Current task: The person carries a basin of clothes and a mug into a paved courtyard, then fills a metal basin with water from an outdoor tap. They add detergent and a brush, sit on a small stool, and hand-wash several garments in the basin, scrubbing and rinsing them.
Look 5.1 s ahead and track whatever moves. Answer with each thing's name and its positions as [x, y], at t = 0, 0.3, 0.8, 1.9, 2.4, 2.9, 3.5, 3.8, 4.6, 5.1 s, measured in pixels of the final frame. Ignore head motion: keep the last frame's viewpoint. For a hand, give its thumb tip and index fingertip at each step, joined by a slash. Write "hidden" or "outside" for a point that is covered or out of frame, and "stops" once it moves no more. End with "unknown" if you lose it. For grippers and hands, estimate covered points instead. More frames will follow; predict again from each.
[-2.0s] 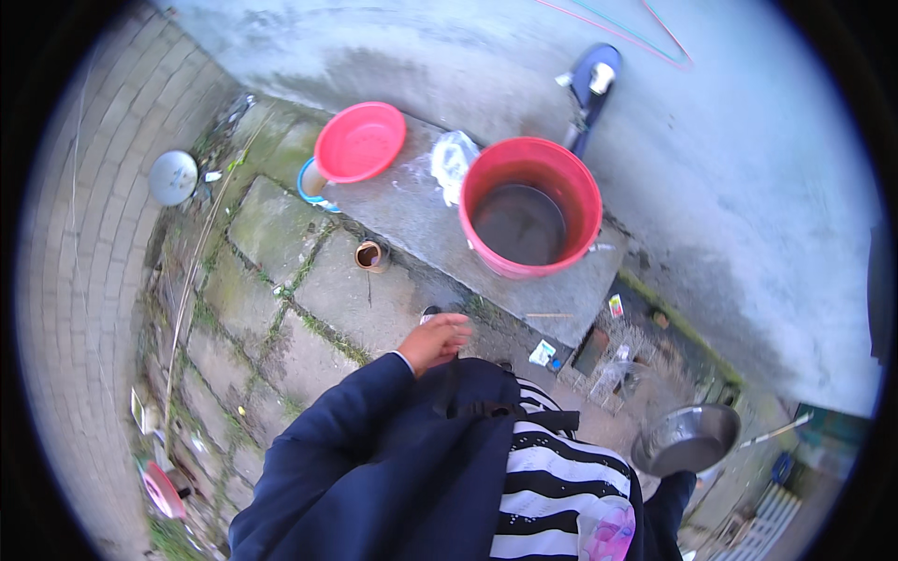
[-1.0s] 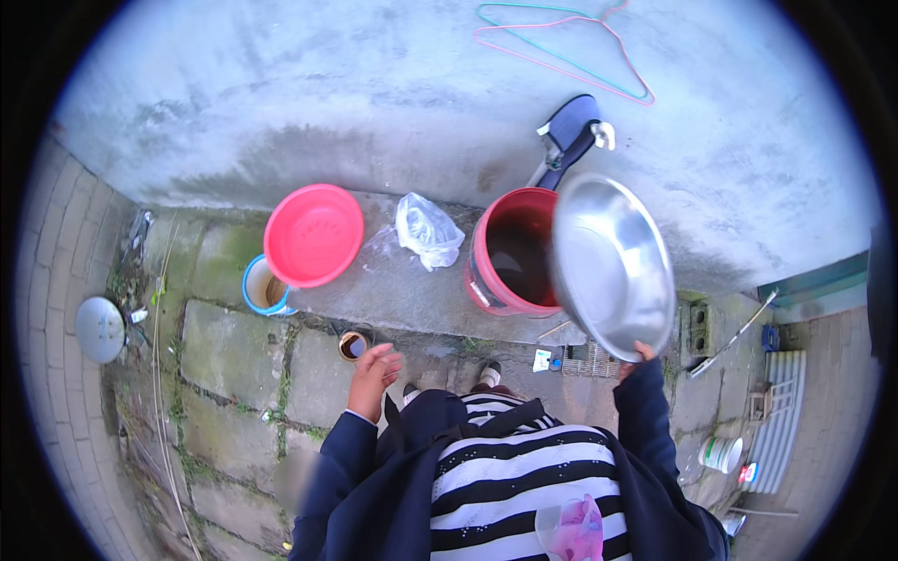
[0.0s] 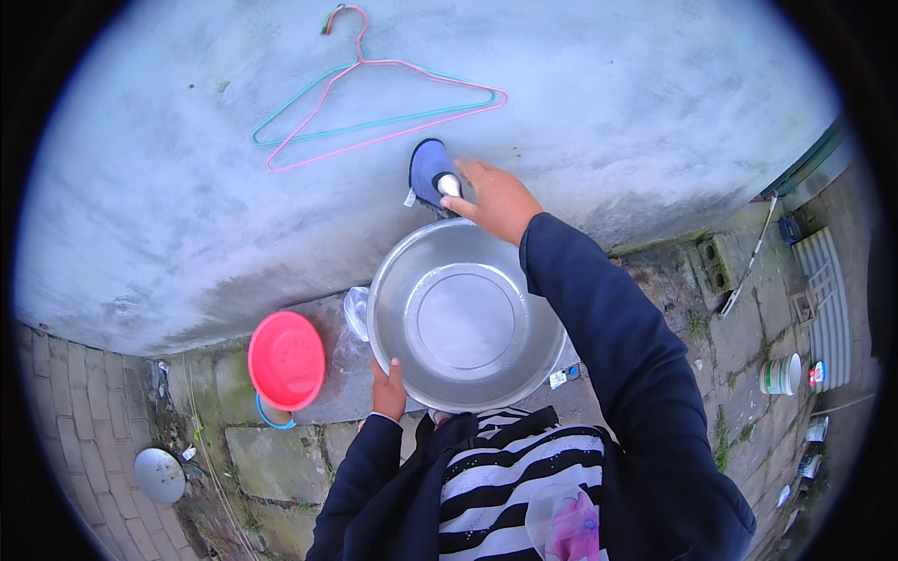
metal basin: [467, 316] [464, 318] [467, 315] [419, 365] [436, 348] [462, 316] stops
black-bristled scrubbing brush: hidden hidden hidden [494, 292] [567, 268] [480, 327] [482, 352] stops
left hand: [395, 359]/[381, 347] [403, 360]/[390, 348] [391, 363]/[374, 344] [353, 390]/[327, 388] [361, 384]/[341, 379] [384, 364]/[358, 339] [386, 334]/[364, 302] [378, 335]/[361, 303] [378, 335]/[360, 301] [387, 340]/[363, 305]
right hand: [456, 189]/[467, 165] [475, 209]/[460, 182] [613, 217]/[606, 202] [505, 288]/[501, 279] [563, 285]/[569, 280] [501, 347]/[493, 318] [526, 362]/[551, 342] [516, 356]/[537, 342] [515, 355]/[534, 341] [525, 363]/[541, 349]

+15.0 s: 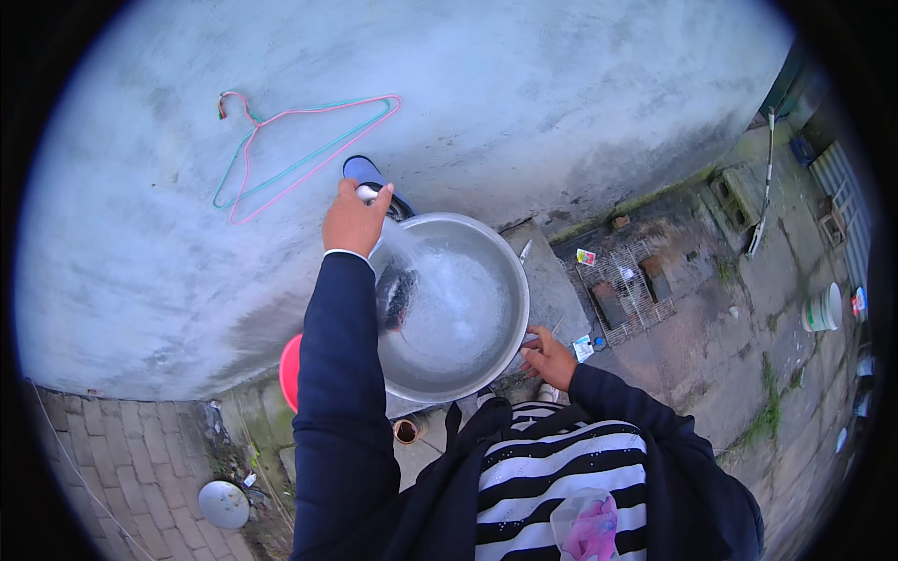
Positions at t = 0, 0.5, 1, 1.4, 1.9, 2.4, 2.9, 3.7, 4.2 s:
metal basin: [439, 307] [439, 307] [439, 307] [439, 307] [442, 308] [443, 305] [583, 396] outside outside
left hand: [389, 188]/[353, 184] [386, 188]/[355, 187] [389, 188]/[360, 186] [383, 202]/[362, 181] [357, 295]/[354, 296] [345, 285]/[356, 288] [500, 291]/[507, 291] [728, 539]/[720, 536] outside
right hand: [523, 353]/[526, 330] [536, 355]/[533, 337] [525, 359]/[523, 348] [528, 351]/[526, 339] [535, 308]/[536, 304] [544, 313]/[541, 316] [636, 437]/[632, 434] outside outside

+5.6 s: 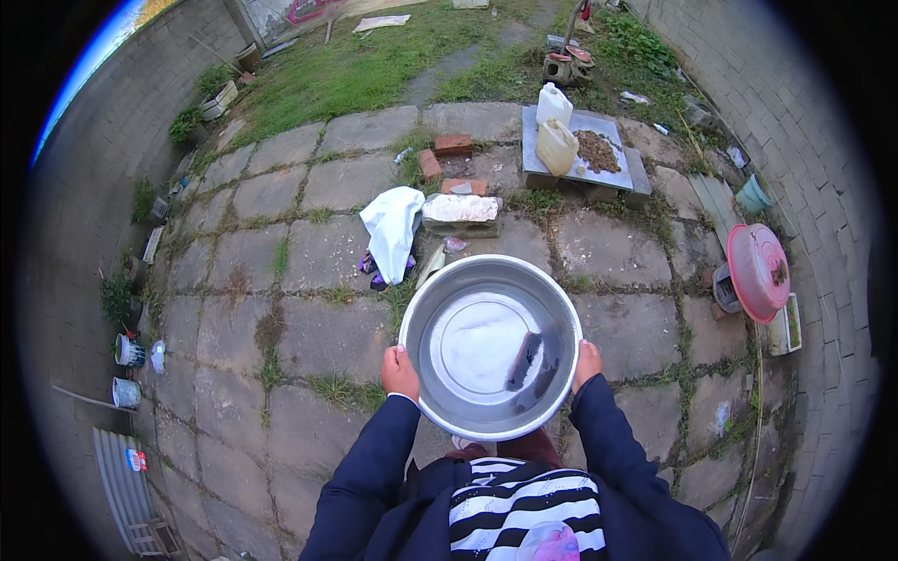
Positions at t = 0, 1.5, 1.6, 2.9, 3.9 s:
metal basin: [490, 348] [450, 176] [449, 176] [426, 178] hidden
left hand: [399, 347]/[403, 354] [422, 235]/[420, 237] [423, 234]/[421, 236] [403, 376]/[416, 381] [300, 451]/[305, 448]
right hand: [584, 342]/[572, 344] [510, 194]/[508, 201] [510, 194]/[508, 200] [416, 186]/[413, 185] [172, 304]/[173, 306]

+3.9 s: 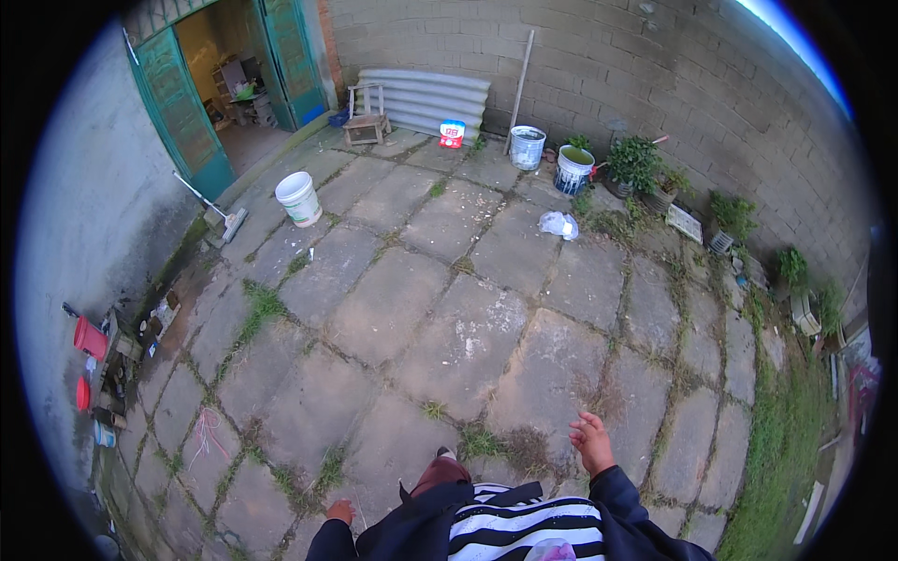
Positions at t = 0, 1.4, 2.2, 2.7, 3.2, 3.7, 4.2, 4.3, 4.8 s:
small wooden chair: [366, 123] [366, 123] [366, 123] [366, 123] [360, 126] [364, 119] [368, 117] [373, 117] [412, 116]
red, white and blue detergent bag: [452, 133] [452, 133] [452, 133] [452, 133] [452, 133] [446, 135] [433, 124] [428, 119] [390, 131]
left hand: [350, 504]/[354, 504] [361, 196]/[362, 202] [345, 171]/[343, 176] [363, 97]/[361, 94] [362, 96]/[366, 93] [363, 88]/[365, 88] [364, 91]/[366, 91] [363, 90]/[366, 90] [389, 91]/[393, 90]
right hand: [584, 423]/[582, 415] [485, 136]/[484, 138] [436, 99]/[435, 102] [437, 94]/[437, 96] [435, 108]/[437, 110] [447, 131]/[448, 132] [431, 123]/[432, 126] [425, 117]/[426, 120] [384, 128]/[382, 133]

